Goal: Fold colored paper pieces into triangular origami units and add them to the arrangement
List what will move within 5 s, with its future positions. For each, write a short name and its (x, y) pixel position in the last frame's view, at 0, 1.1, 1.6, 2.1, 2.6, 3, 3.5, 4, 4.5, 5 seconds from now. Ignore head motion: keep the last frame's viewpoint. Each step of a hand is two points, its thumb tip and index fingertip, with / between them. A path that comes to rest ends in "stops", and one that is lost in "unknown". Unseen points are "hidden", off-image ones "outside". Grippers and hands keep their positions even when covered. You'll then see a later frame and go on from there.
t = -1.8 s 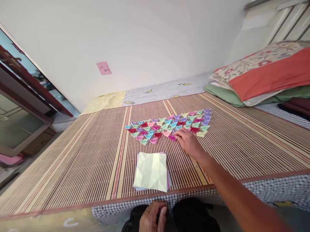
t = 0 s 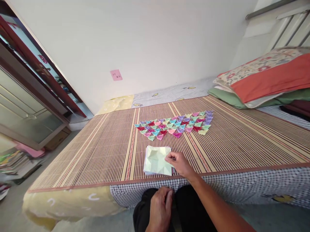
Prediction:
pale yellow paper sheet: (158, 159) (162, 164) (163, 167) (161, 168) (158, 169) (158, 168) (159, 170) (178, 153) (181, 165) (178, 185)
pale green paper sheet: hidden hidden hidden hidden hidden hidden (166, 181) (157, 163) (157, 160) (157, 160)
left hand: (171, 190)/(175, 198) (160, 167)/(160, 159) (159, 170)/(158, 163) (161, 172)/(157, 163) (161, 172)/(160, 169) (161, 172)/(161, 173) (155, 170)/(155, 165) (151, 160)/(151, 162) (151, 163)/(151, 160) (167, 184)/(169, 178)
right hand: (164, 159)/(167, 163) (174, 155)/(174, 151) (177, 157)/(176, 160) (176, 158)/(174, 154) (173, 163)/(168, 160) (170, 163)/(167, 163) (174, 158)/(174, 161) (188, 146)/(190, 148) (193, 155)/(196, 157) (193, 183)/(185, 179)

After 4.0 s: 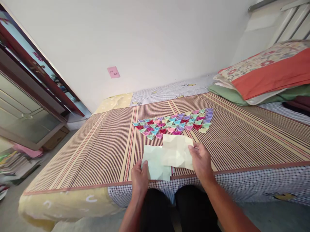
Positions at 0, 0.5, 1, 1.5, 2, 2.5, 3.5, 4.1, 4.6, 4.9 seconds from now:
pale yellow paper sheet: (178, 151) (182, 165) (182, 193) (175, 205) (176, 198) (184, 203) (176, 204) (176, 207) (173, 217) (172, 215)
left hand: (150, 160)/(150, 162) (150, 163)/(150, 160) (166, 186)/(168, 179) (175, 202)/(171, 194) (166, 190)/(169, 179) (181, 202)/(171, 180) (194, 212)/(184, 188) (188, 209)/(177, 181) (188, 214)/(174, 192) (188, 211)/(180, 203)
right hand: (189, 145)/(190, 147) (194, 154)/(196, 156) (194, 185)/(186, 180) (193, 197)/(186, 200) (186, 198)/(180, 194) (196, 195)/(205, 207) (197, 207)/(217, 226) (196, 220)/outside (196, 219)/outside (194, 213)/(201, 231)

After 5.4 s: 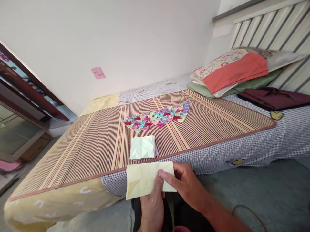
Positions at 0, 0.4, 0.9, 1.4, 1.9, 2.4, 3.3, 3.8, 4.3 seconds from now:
pale yellow paper sheet: (151, 179) (153, 176) (157, 167) (153, 176) (148, 173) (158, 169) (152, 168) (150, 163) (152, 165)
left hand: (162, 172)/(158, 171) (146, 169)/(149, 181) (152, 176)/(157, 177) (150, 168)/(149, 171) (145, 164)/(145, 173) (144, 165)/(145, 181) (151, 162)/(152, 166) (156, 165)/(160, 167) (159, 164)/(163, 166)
right hand: (160, 172)/(162, 183) (163, 170)/(163, 180) (166, 163)/(162, 167) (162, 170)/(159, 177) (168, 166)/(176, 180) (169, 160)/(173, 169) (175, 168)/(169, 162) (167, 164)/(170, 173) (168, 163)/(174, 173)

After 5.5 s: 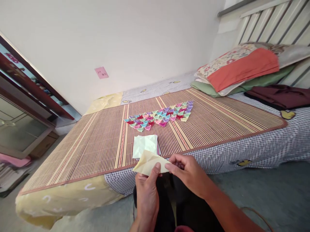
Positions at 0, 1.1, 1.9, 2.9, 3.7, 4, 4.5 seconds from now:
pale yellow paper sheet: (152, 164) (161, 152) (163, 163) (160, 158) (162, 161) (165, 163) (157, 163)
left hand: (159, 162)/(159, 165) (155, 163)/(156, 163) (156, 165)/(158, 155) (158, 164)/(155, 156) unknown
right hand: (167, 161)/(171, 171) (174, 157)/(176, 165) (173, 166)/(170, 171) (168, 161)/(173, 172) (165, 157)/(165, 159) (166, 158)/(169, 165) (167, 158)/(170, 161)

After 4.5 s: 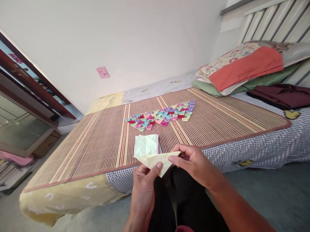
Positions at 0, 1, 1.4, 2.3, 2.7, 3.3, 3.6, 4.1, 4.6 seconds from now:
pale yellow paper sheet: (158, 162) (158, 159) (159, 158) (163, 172) (164, 176) (157, 162) (161, 167) (168, 168) (163, 177)
left hand: (162, 161)/(163, 153) (158, 156)/(160, 154) (159, 156)/(161, 157) (167, 170)/(173, 167) (169, 175)/(174, 166) (165, 161)/(159, 149) (162, 162)/(160, 153) (163, 171)/(166, 164) (163, 163)/(162, 166)
right hand: (168, 157)/(172, 161) (172, 154)/(174, 163) (161, 175)/(166, 182) (172, 168)/(168, 170) (169, 170)/(170, 178) (166, 161)/(163, 168) (170, 158)/(165, 163) (180, 158)/(172, 160) (176, 166)/(167, 166)

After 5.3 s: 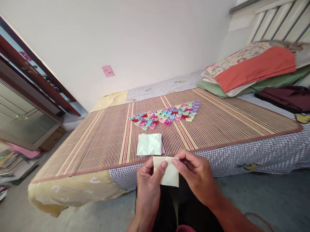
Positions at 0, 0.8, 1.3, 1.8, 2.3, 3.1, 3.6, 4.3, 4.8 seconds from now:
pale yellow paper sheet: (166, 171) (171, 169) (162, 162) (160, 162) (159, 161) (154, 161) (155, 162) (151, 163) (153, 165)
left hand: (167, 161)/(168, 159) (163, 156)/(162, 167) (162, 155)/(163, 153) (155, 155)/(158, 151) (158, 155)/(159, 152) (157, 157)/(155, 153) (155, 158)/(154, 152) (156, 158)/(153, 150) (148, 157)/(153, 156)
right hand: (172, 158)/(176, 169) (171, 155)/(174, 166) (165, 162)/(173, 166) (166, 165)/(166, 157) (170, 162)/(168, 163) (167, 164)/(164, 162) (168, 159)/(168, 165) (163, 159)/(163, 165) (161, 161)/(171, 174)

